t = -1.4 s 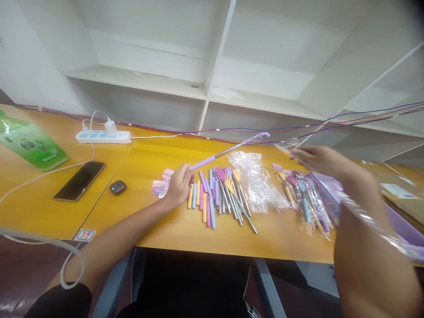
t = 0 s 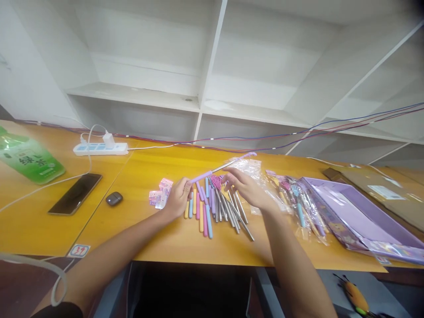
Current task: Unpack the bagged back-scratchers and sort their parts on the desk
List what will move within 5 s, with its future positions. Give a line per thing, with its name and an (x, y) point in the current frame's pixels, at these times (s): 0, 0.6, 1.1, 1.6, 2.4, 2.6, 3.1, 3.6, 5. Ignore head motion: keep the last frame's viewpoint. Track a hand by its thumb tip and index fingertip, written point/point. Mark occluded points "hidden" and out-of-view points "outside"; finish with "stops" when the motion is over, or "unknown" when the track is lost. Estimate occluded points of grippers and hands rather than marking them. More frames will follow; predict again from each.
purple claw on metal rod: (237, 160) (228, 181) (236, 176) (249, 182) (244, 173) (276, 167) (243, 170) (233, 184) hidden
purple handle grip: (201, 178) (202, 186) (207, 192) (209, 207) (206, 197) (207, 201) (195, 190) hidden hidden
left hand: (191, 181)/(192, 191) (197, 192)/(200, 188) (211, 193)/(202, 203) (214, 201)/(201, 212) (211, 196)/(207, 205) (213, 200)/(204, 208) (200, 189)/(193, 198) (195, 195)/(197, 190) (194, 196)/(198, 193)
right hand: (227, 173)/(225, 174) (203, 179)/(212, 194) (207, 181)/(216, 197) (224, 187)/(230, 203) (235, 169)/(233, 184) (273, 162)/(267, 176) (234, 172)/(237, 180) (232, 186)/(233, 189) unknown

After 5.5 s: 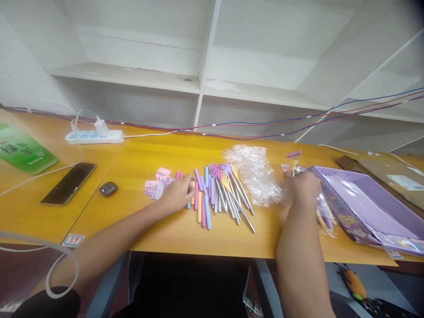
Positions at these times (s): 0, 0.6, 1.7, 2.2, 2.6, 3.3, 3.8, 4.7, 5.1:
yellow claw on metal rod: (294, 170) (223, 150) (183, 194) (184, 194) (186, 195) (184, 192) (185, 192) (195, 205) (181, 187)
yellow handle grip: hidden (213, 185) (157, 223) (156, 225) (154, 227) (156, 224) (156, 223) (167, 221) (172, 220)
clear plastic bag: (293, 173) (219, 162) (171, 206) (172, 208) (171, 211) (171, 207) (172, 208) (197, 207) (179, 193)
pink paper label: (293, 155) (230, 121) (198, 172) (197, 177) (198, 181) (202, 176) (204, 176) hidden hidden
left hand: (192, 189)/(196, 184) (190, 174)/(196, 177) (199, 178)/(200, 180) (201, 189)/(203, 183) (199, 192)/(204, 190) (199, 190)/(204, 181) (199, 190)/(204, 183) (205, 217)/(208, 216) (190, 169)/(191, 172)
right hand: (287, 174)/(290, 180) (222, 159)/(224, 161) (203, 175)/(206, 176) (200, 179)/(203, 179) (202, 183)/(205, 183) (215, 171)/(207, 174) (208, 173)/(208, 175) (205, 172)/(199, 180) (197, 181)/(194, 185)

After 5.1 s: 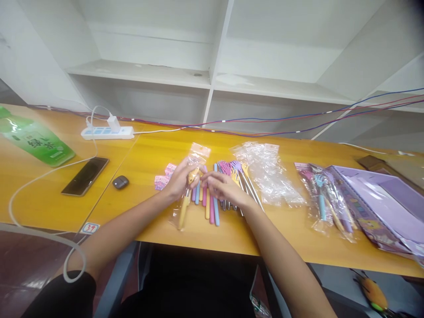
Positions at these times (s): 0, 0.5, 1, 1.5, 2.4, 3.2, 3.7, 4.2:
yellow claw on metal rod: (191, 181) (212, 164) (232, 158) (254, 152) (250, 156) (250, 161) (249, 169) (242, 165)
yellow handle grip: (184, 213) (203, 193) (213, 183) (225, 174) (223, 175) (222, 178) (217, 175) (205, 167)
clear plastic bag: (189, 187) (211, 166) (238, 151) (261, 146) (257, 152) (259, 153) (321, 157) (285, 172)
left hand: (200, 164)/(200, 167) (203, 168)/(204, 163) (209, 189)/(214, 183) (209, 188)/(208, 180) (208, 186)/(211, 180) (212, 188)/(204, 188) (208, 180)/(196, 181) (197, 167)/(190, 171)
right hand: (206, 177)/(203, 181) (208, 173)/(208, 178) (240, 159)/(232, 171) (261, 153)/(254, 168) (255, 154)/(254, 163) (269, 154)/(267, 161) (327, 154)/(325, 154) (280, 150)/(284, 157)

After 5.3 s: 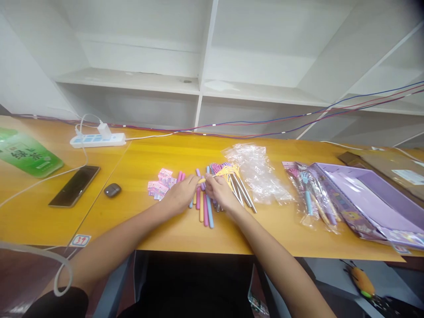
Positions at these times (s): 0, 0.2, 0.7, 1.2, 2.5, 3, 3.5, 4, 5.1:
yellow claw on metal rod: (223, 173) (226, 171) (246, 169) (262, 166) (244, 183) (244, 187) stops
yellow handle grip: (200, 182) (202, 184) (206, 194) (205, 200) (204, 199) (202, 203) stops
blue claw on metal rod: (305, 180) (305, 180) (305, 180) (305, 180) (305, 180) (303, 178) (274, 173) (231, 166) (187, 191)
blue handle grip: (309, 202) (309, 202) (309, 202) (309, 202) (309, 202) (306, 197) (281, 197) (244, 196) (159, 224)
clear plastic bag: (307, 195) (307, 195) (307, 195) (307, 195) (307, 195) (305, 190) (276, 184) (235, 175) (171, 212)
purple paper label: hidden hidden hidden hidden hidden hidden hidden (220, 140) (198, 176)
left hand: (198, 187)/(202, 186) (205, 188)/(201, 192) (207, 189)/(197, 199) (208, 197)/(195, 207) (198, 189)/(202, 182) (198, 191)/(203, 184) (197, 190)/(203, 183) (200, 180)/(205, 179) (200, 189)/(201, 185)
right hand: (203, 172)/(214, 187) (205, 173)/(215, 188) (231, 169)/(240, 185) (266, 156)/(267, 174) (247, 170)/(250, 176) (299, 197)/(311, 197) unknown

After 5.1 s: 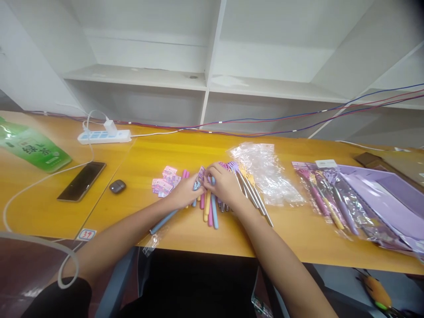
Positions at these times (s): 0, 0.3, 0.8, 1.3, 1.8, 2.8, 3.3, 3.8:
blue claw on metal rod: (192, 190) (192, 189) (190, 189) (191, 188) (186, 195) (250, 143) (250, 147) (252, 142)
blue handle grip: (163, 222) (162, 221) (162, 220) (161, 221) (165, 224) (222, 173) (222, 177) (215, 177)
clear plastic bag: (176, 210) (175, 209) (175, 207) (175, 207) (179, 206) (254, 138) (259, 135) (269, 126)
purple paper label: (203, 174) (204, 174) (205, 176) (231, 158) (159, 172) stops
left hand: (205, 188)/(207, 184) (204, 188)/(208, 184) (203, 187)/(208, 185) (202, 190)/(208, 185) (205, 181)/(208, 184) (213, 192)/(209, 187) (213, 196)/(210, 193) (211, 187)/(204, 185)
right hand: (207, 177)/(206, 178) (210, 176)/(211, 177) (214, 169)/(210, 171) (235, 154)/(236, 161) (219, 169)/(214, 170) (246, 155)/(236, 145) (261, 143)/(253, 156) (265, 136)/(271, 147)

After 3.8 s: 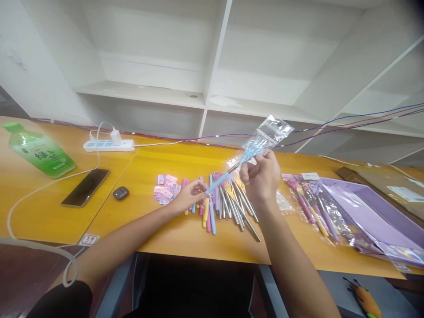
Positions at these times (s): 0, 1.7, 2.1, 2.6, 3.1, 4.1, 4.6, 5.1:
blue claw on metal rod: (246, 156) (245, 177) (241, 169) (235, 169) (226, 181) (243, 225) (251, 227) (335, 218)
blue handle grip: (217, 183) (211, 187) (210, 180) (204, 179) (204, 187) (203, 206) (206, 219) (193, 199)
clear plastic bag: (258, 144) (324, 152) (269, 180) (261, 184) stops
left hand: (211, 194)/(205, 192) (205, 195)/(193, 193) (199, 186)/(192, 188) (198, 188)/(193, 183) (200, 189)/(204, 188) (198, 208)/(194, 212) (202, 220)/(199, 226) (197, 209)/(195, 207)
right hand: (256, 152)/(261, 161) (342, 132)/(337, 137) (258, 160)/(259, 160) (213, 176)/(210, 173) (211, 173)/(216, 187) (215, 208)/(222, 227) (216, 205)/(222, 228) (365, 202)/(318, 221)

